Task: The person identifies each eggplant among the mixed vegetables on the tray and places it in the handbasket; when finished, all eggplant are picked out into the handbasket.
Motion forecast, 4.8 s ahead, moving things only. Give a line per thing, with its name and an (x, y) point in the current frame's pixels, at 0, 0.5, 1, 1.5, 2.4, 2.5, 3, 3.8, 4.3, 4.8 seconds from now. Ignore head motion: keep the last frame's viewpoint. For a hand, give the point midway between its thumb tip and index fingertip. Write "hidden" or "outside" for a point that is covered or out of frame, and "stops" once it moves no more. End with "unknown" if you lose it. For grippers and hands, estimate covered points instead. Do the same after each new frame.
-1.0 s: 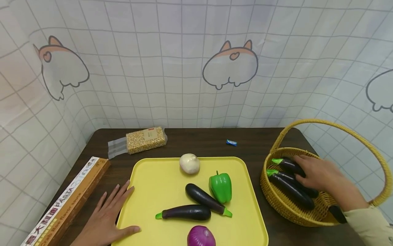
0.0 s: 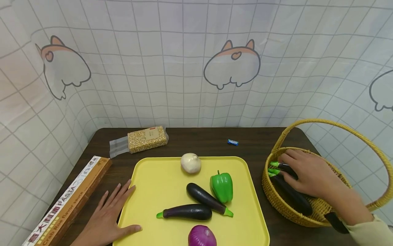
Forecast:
slender purple eggplant with green stem: (185, 211) (185, 211) (185, 211) (185, 211) (185, 211) (185, 211) (182, 213) (180, 208) (194, 196) (214, 188)
right hand: (274, 167) (259, 173) (240, 178) (215, 190) (183, 202) (182, 203) (175, 210) (177, 205) (190, 196) (207, 187)

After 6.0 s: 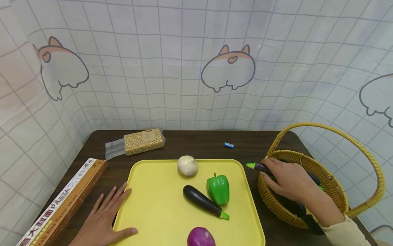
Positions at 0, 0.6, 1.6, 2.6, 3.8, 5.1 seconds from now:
slender purple eggplant with green stem: (270, 170) (288, 171) (289, 177) (291, 182) stops
right hand: (259, 170) (274, 168) (272, 167) (234, 175) (188, 191) (180, 199)

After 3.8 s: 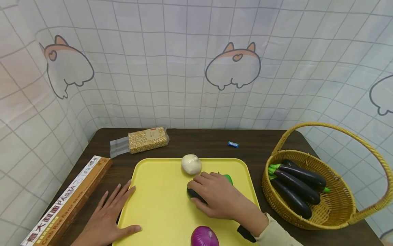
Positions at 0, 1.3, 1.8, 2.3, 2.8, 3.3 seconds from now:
dark purple eggplant with green stem: (205, 199) (203, 206) (208, 194) (255, 177) (297, 166) (298, 169)
right hand: (192, 190) (184, 198) (192, 187) (235, 167) (274, 156) (276, 158)

